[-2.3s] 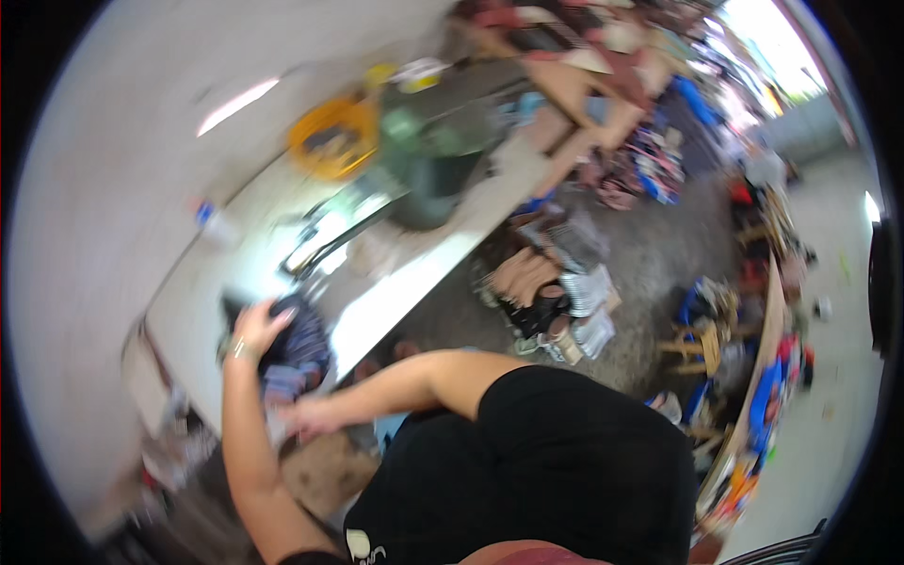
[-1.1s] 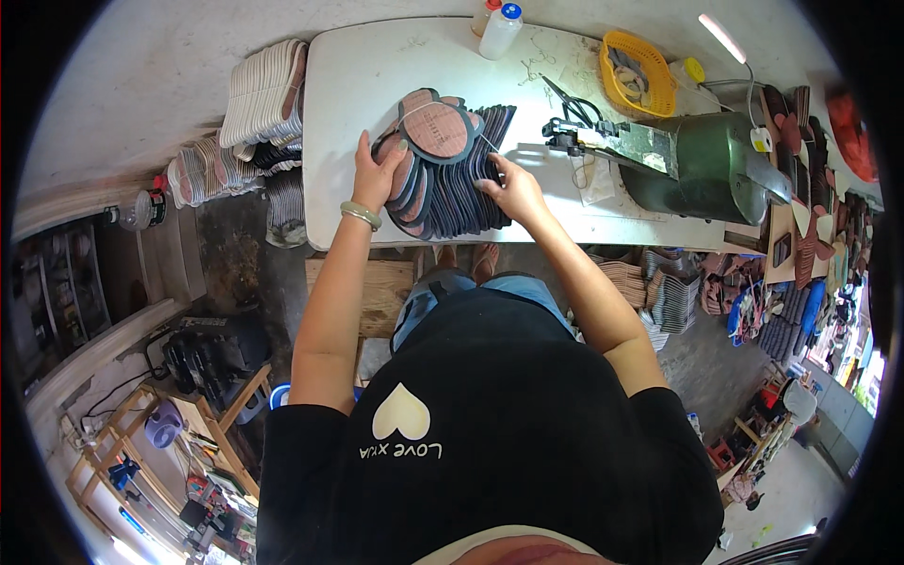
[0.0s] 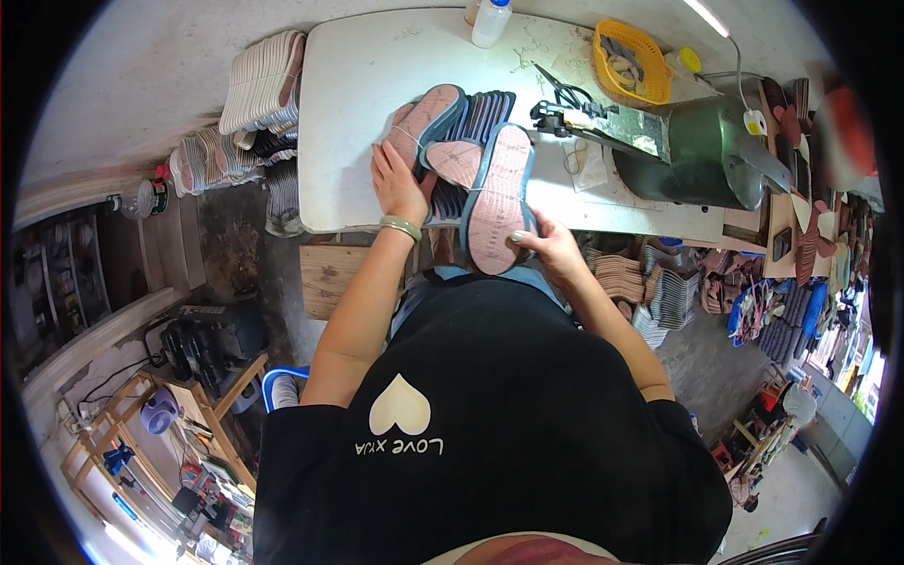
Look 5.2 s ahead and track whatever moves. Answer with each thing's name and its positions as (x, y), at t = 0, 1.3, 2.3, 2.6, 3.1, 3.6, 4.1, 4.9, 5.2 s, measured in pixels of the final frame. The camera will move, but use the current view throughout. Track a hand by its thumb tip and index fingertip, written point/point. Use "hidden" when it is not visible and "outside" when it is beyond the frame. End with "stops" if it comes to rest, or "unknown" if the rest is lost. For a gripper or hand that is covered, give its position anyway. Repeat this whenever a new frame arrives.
pink shoe sole with dark edge: (453, 161) (552, 139) (631, 202) (537, 171) (407, 206) (452, 185) (458, 205) (478, 170) (481, 155)
pink shoe sole with dark edge: (499, 198) (600, 182) (640, 240) (627, 228) (454, 143) (456, 118) stops
left hand: (430, 172)/(385, 142) (570, 172)/(581, 159) (620, 234)/(623, 207) (507, 153)/(521, 135) (367, 191)/(369, 202) (432, 154)/(411, 178) (458, 167)/(437, 182) (469, 47)/(450, 9) (525, 49)/(502, 14)
right hand: (514, 234)/(514, 205) (581, 234)/(588, 187) (674, 285)/(674, 253) (620, 249)/(618, 231) (467, 125)/(473, 116) (500, 172)/(496, 175) (513, 232)/(497, 215) (527, 232)/(522, 212) (535, 210)/(528, 192)

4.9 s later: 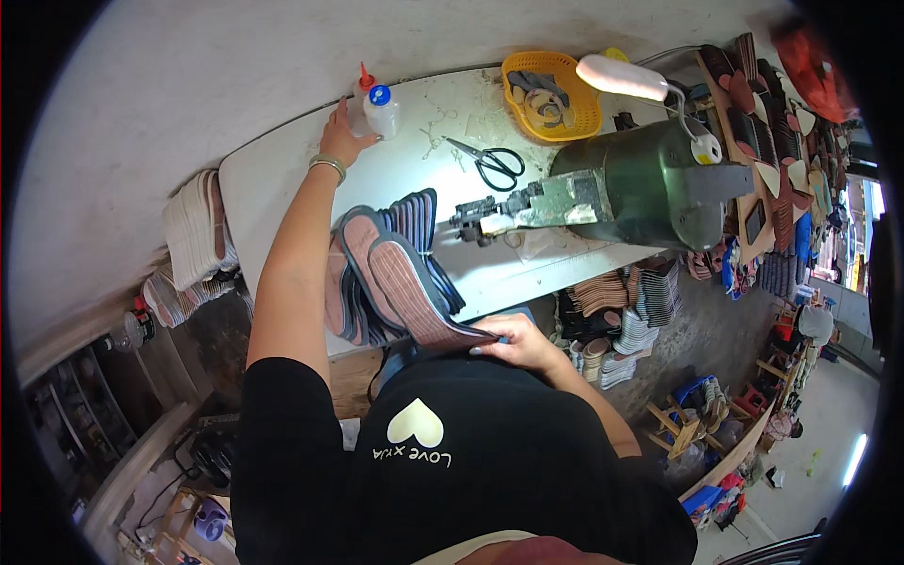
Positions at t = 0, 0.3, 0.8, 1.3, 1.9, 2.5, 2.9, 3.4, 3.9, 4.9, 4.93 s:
pink shoe sole with dark edge: (417, 299) (415, 283) (427, 273) (436, 277) (448, 248) (453, 239) (461, 231) (480, 202) (470, 210) (471, 253) (472, 253)
left hand: (376, 139)/(344, 100) (434, 117)/(400, 83) (337, 129)/(307, 113) (421, 112)/(412, 92) (453, 294)/(467, 270) (467, 256)/(469, 247) (466, 226)/(462, 213) (475, 182)/(472, 175) (485, 204)/(492, 181) (478, 217)/(461, 193) (481, 216)/(463, 192)
right hand: (477, 353)/(467, 334) (478, 332)/(468, 314) (486, 332)/(478, 312) (482, 345)/(473, 324) (478, 290)/(462, 266) (482, 257)/(486, 238) (476, 258)/(485, 234) (492, 263)/(479, 276) (490, 232)/(478, 248) (493, 255)/(482, 269) (488, 263)/(477, 276)

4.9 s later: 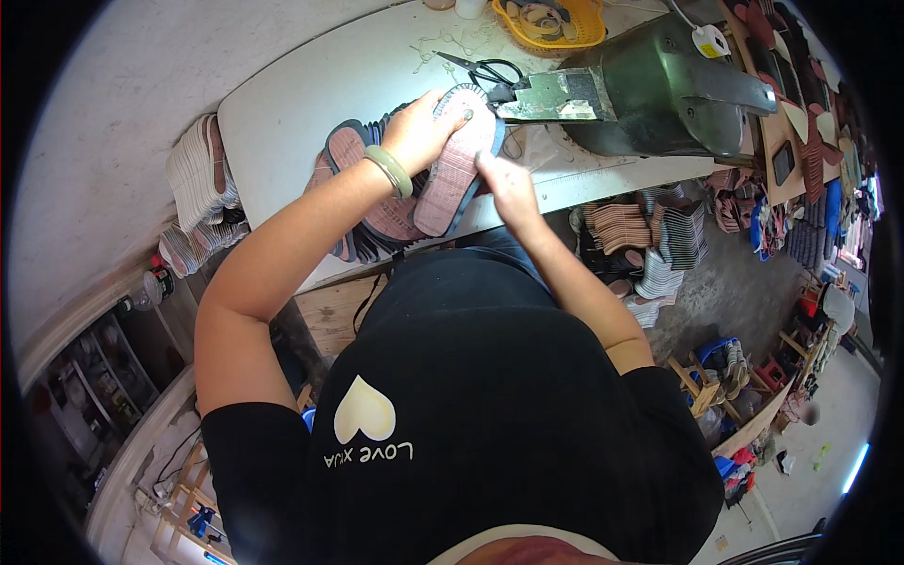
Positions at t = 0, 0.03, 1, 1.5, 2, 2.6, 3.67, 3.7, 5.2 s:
pink shoe sole with dark edge: (458, 158) (459, 158) (471, 108) (475, 111) (459, 112) (441, 170) (459, 118) (455, 119) (277, 116)
left hand: (463, 118)/(447, 99) (465, 118)/(448, 98) (425, 65)/(400, 75) (472, 105)/(476, 84) (466, 102)/(470, 92) (469, 109)/(460, 86) (441, 67)/(431, 50) (437, 70)/(432, 52) (380, 189)/(392, 164)
right hand: (481, 158)/(471, 176) (476, 168)/(466, 183) (513, 168)/(499, 183) (476, 127)/(462, 145) (479, 116)/(467, 141) (490, 125)/(477, 142) (473, 162)/(464, 143) (465, 168)/(456, 145) (407, 202)/(398, 172)

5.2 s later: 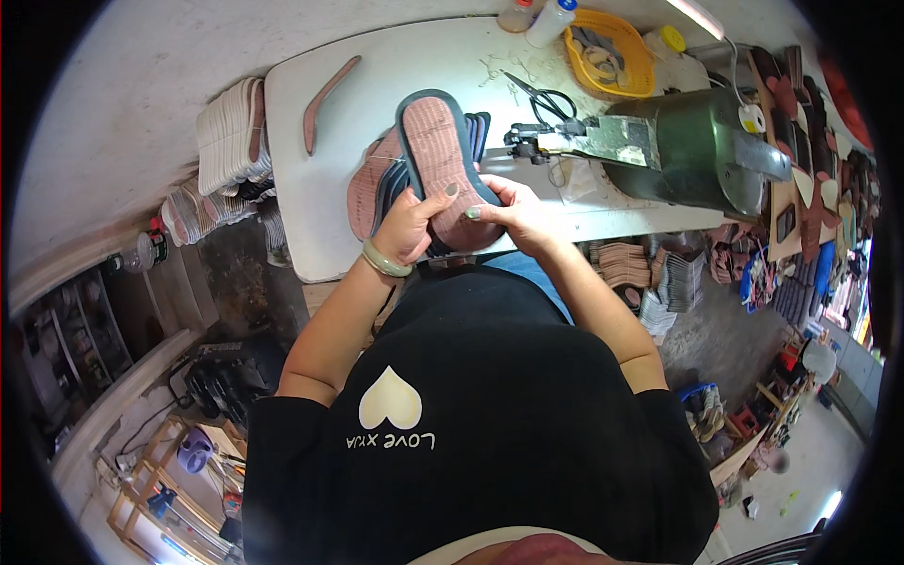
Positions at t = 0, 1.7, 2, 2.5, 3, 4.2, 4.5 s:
pink shoe sole with dark edge: (444, 169) (521, 136) (512, 128) (490, 156) (531, 180) (533, 137) (517, 129)
left hand: (451, 190)/(462, 168) (534, 131)/(543, 114) (530, 124)/(538, 113) (521, 136)/(520, 119) (539, 142)/(514, 117) (544, 127)/(548, 107) (535, 123)/(538, 110)
right hand: (474, 207)/(466, 178) (537, 162)/(529, 174) (541, 152)/(535, 169) (552, 144)/(543, 166) (518, 253)/(500, 250) (539, 152)/(523, 167) (544, 145)/(526, 162)

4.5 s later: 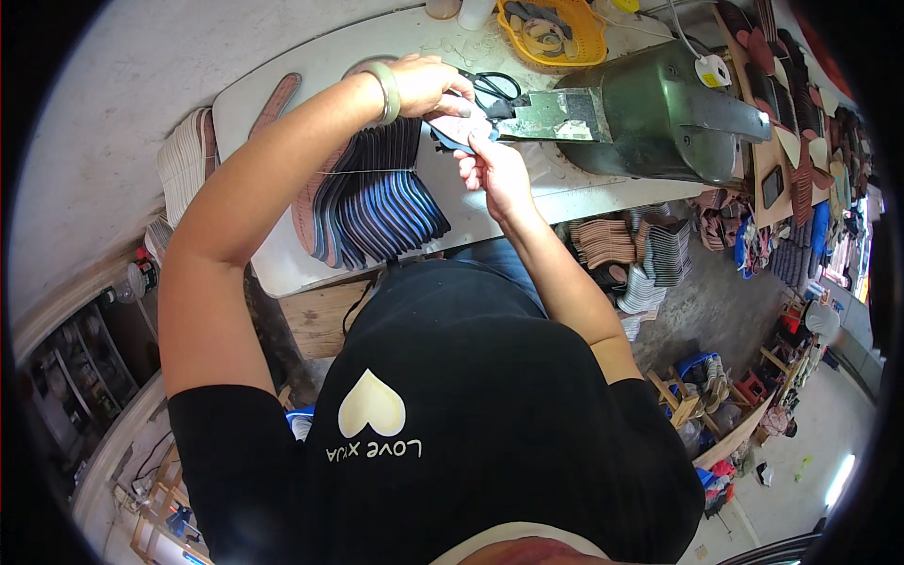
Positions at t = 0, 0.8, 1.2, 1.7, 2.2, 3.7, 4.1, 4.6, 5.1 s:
stack of dark-edged shoe soles: (370, 198) (370, 198) (370, 198) (370, 198) (370, 198) (375, 189) (366, 204) (379, 212) (388, 191)
pink shoe sole with dark edge: (452, 120) (453, 180) (476, 164) (480, 139) (455, 138) (276, 121) stops
thin white string: (367, 171) (367, 171) (367, 171) (367, 171) (367, 171) (382, 157) (381, 170) (340, 166) (409, 5)
left hand: (462, 113)/(467, 97) (465, 133)/(452, 104) (467, 112)/(444, 87) (466, 86)/(444, 74) (475, 165)/(452, 110) (322, 168)/(312, 157) (335, 191)/(308, 180) (356, 238)/(314, 219) (328, 219)/(301, 216)
right hand: (475, 134)/(458, 155) (475, 179)/(463, 181) (489, 198)/(481, 182) (496, 168)/(487, 158) (453, 232)/(462, 214) (443, 203)/(453, 183) (415, 220)/(426, 184) (325, 158)/(329, 154) (403, 8)/(405, 4)

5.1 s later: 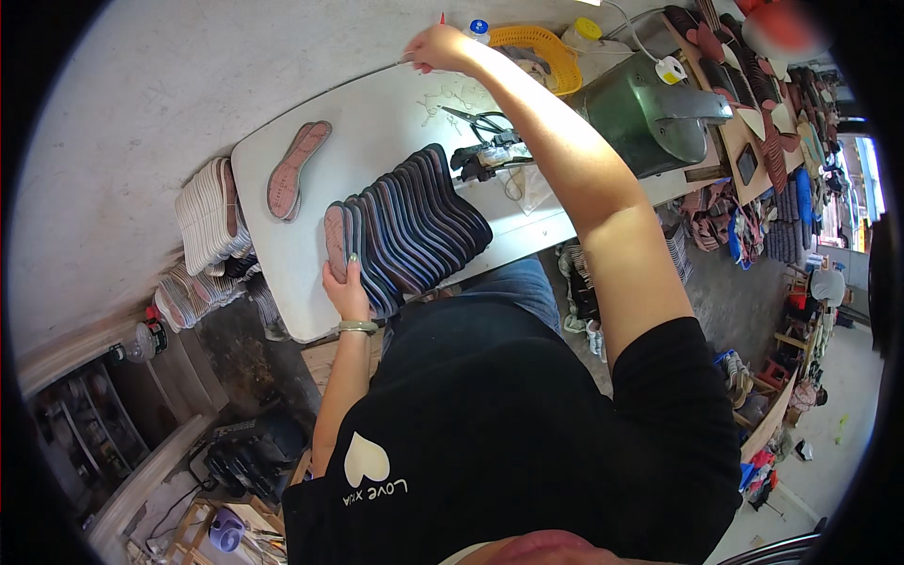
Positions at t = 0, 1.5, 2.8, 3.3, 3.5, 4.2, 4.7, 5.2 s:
stack of dark-edged shoe soles: (407, 230) (399, 240) (376, 303) stops
left hand: (352, 263)/(325, 264) (335, 243)/(329, 236) outside outside outside outside outside (500, 179)/(569, 217)
right hand: (406, 60)/(405, 57) (446, 235)/(448, 220) (471, 226)/(466, 211) (464, 232)/(460, 218) (467, 229)/(462, 219) (463, 232)/(459, 220) (470, 232)/(467, 218) (462, 233)/(461, 219)

